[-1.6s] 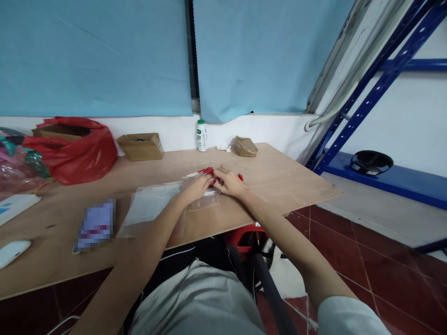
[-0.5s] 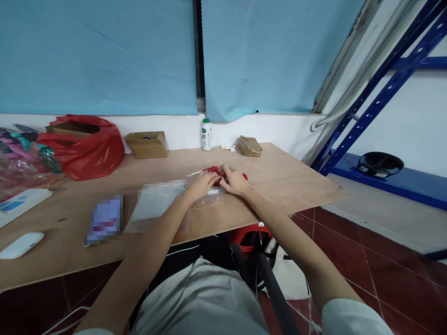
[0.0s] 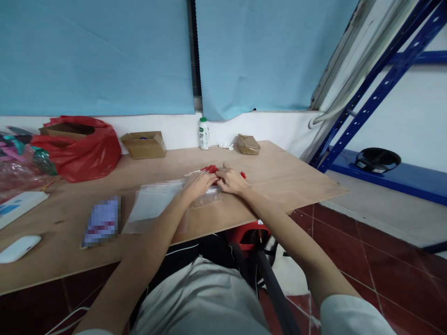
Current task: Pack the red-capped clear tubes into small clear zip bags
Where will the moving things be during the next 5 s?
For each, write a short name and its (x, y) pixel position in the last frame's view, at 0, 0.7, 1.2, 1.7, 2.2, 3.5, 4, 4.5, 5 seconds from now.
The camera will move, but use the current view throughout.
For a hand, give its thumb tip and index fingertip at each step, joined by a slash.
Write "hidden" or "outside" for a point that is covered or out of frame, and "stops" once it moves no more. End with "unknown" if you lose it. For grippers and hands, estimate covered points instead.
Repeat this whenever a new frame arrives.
small bunch of red-capped clear tubes: hidden hidden hidden hidden (219, 172) (249, 150) (240, 170) stops
left hand: (217, 179)/(216, 182) (214, 176)/(214, 181) (217, 179)/(215, 184) (212, 177)/(212, 180) (215, 171)/(215, 177) (208, 168)/(208, 175) (216, 184)/(213, 185) (214, 181)/(212, 182) (206, 175)/(206, 173)
right hand: (219, 180)/(219, 183) (217, 178)/(216, 176) (218, 180)/(218, 182) (220, 177)/(215, 177) (222, 167)/(220, 176) (250, 147)/(249, 153) (239, 166)/(242, 170) (242, 165)/(242, 171) (241, 163)/(238, 164)

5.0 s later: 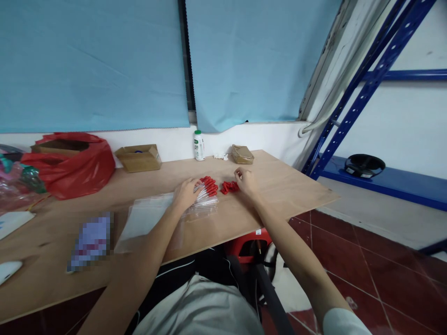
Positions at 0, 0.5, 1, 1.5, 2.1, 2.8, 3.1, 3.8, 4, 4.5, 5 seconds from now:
left hand: (202, 187)/(202, 185) (199, 184)/(200, 185) (202, 181)/(205, 183) (204, 184)/(205, 187) (203, 185)/(204, 185) (205, 185)/(207, 187) (205, 186)/(206, 188) (206, 187)/(207, 187) (206, 186)/(208, 187) (207, 187)/(209, 191) (205, 186)/(207, 187)
right hand: (236, 174)/(233, 174) (209, 180)/(205, 177) (208, 182)/(205, 180) (208, 186)/(205, 188) (213, 183)/(208, 180) (207, 187)/(209, 188) (208, 188)/(208, 190) (209, 188)/(208, 185) (209, 188)/(210, 187) (210, 189)/(211, 190) (209, 188)/(208, 187)

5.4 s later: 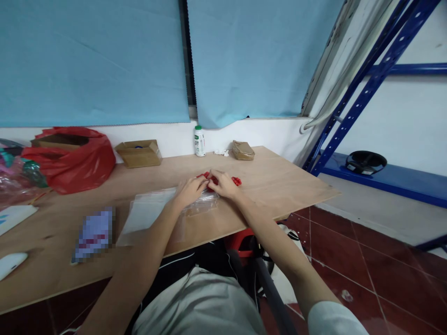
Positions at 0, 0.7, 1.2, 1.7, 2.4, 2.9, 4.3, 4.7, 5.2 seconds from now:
small bunch of red-capped clear tubes: hidden hidden (212, 181) (211, 180) (241, 161) (235, 177) hidden hidden hidden
left hand: (206, 182)/(207, 182) (205, 182)/(205, 182) (206, 182)/(207, 182) (206, 182)/(208, 184) (204, 180)/(207, 181) (211, 193)/(209, 194) (206, 187)/(206, 186) (207, 182)/(209, 184) (208, 182)/(208, 186)
right hand: (209, 182)/(209, 182) (210, 184)/(207, 179) (210, 185)/(209, 182) (211, 183)/(211, 184) (241, 161)/(240, 160) (233, 172)/(236, 174) (214, 184)/(212, 183) (211, 184)/(208, 181) (211, 185)/(213, 185)

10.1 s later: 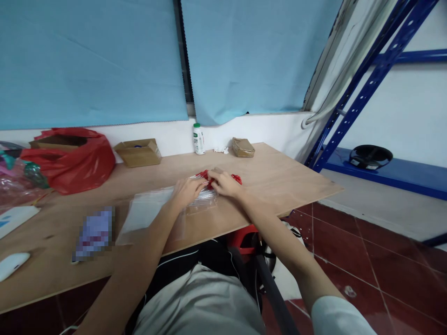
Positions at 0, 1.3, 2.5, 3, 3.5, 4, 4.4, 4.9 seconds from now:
small bunch of red-capped clear tubes: (210, 179) (241, 155) hidden hidden hidden hidden hidden hidden
right hand: (214, 183)/(209, 184) (241, 156)/(240, 154) (215, 185)/(214, 183) (217, 184)/(215, 184) (216, 180)/(212, 178) (211, 183)/(208, 181) (213, 184)/(212, 184) (211, 184)/(210, 181)

